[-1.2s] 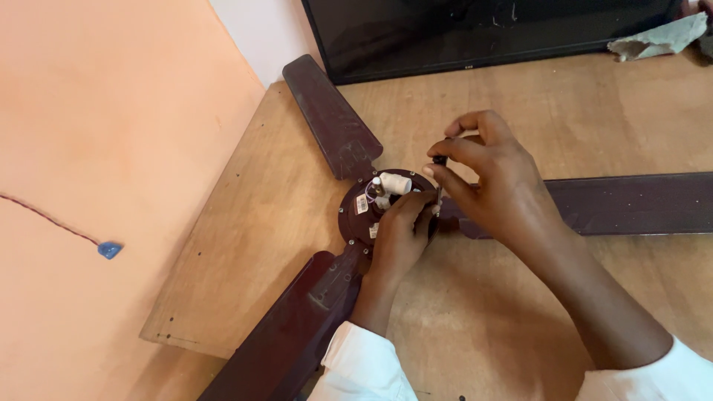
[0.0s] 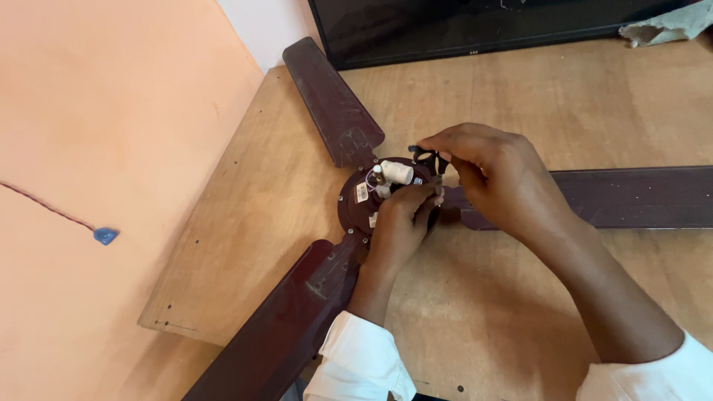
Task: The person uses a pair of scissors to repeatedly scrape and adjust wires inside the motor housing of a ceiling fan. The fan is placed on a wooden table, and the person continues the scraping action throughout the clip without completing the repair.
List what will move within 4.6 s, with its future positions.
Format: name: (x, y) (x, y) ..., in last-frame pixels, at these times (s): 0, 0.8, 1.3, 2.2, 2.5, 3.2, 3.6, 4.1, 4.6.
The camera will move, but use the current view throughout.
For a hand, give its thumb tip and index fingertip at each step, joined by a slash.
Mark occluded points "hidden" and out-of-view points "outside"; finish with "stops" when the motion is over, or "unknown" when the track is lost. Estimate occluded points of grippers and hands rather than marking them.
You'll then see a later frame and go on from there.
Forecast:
right hand: (461, 161)/(428, 141) (453, 148)/(440, 132) (451, 152)/(435, 137) (439, 160)/(424, 140) (440, 153)/(442, 132) (438, 160)/(439, 137) (467, 160)/(431, 144) (438, 151)/(433, 127) (452, 150)/(433, 140)

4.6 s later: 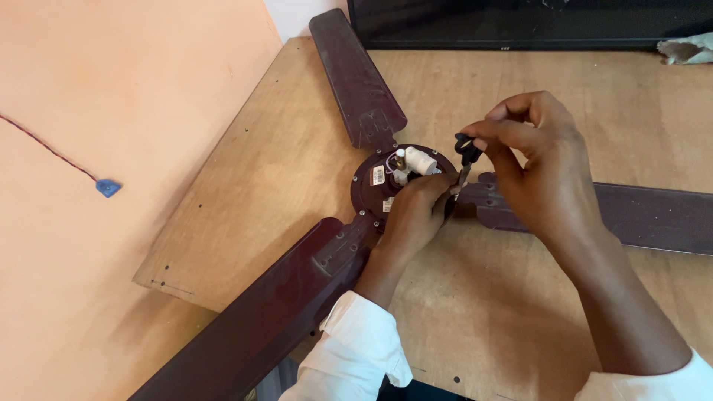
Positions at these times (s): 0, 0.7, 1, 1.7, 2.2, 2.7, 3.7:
black-handled scissors: (467, 160) (466, 147) (468, 159) (470, 156) (481, 158) (471, 160) (561, 134)
left hand: (453, 193)/(460, 177) (461, 186)/(457, 177) (464, 188)/(459, 180) (465, 189)/(459, 178) (449, 198)/(460, 177) (454, 195)/(459, 181) (518, 353)/(523, 345)
right hand: (486, 140)/(469, 127) (470, 156)/(473, 125) (485, 137)/(473, 122) (489, 136)/(472, 112) (509, 146)/(482, 142) (493, 153)/(466, 141) (611, 97)/(598, 90)

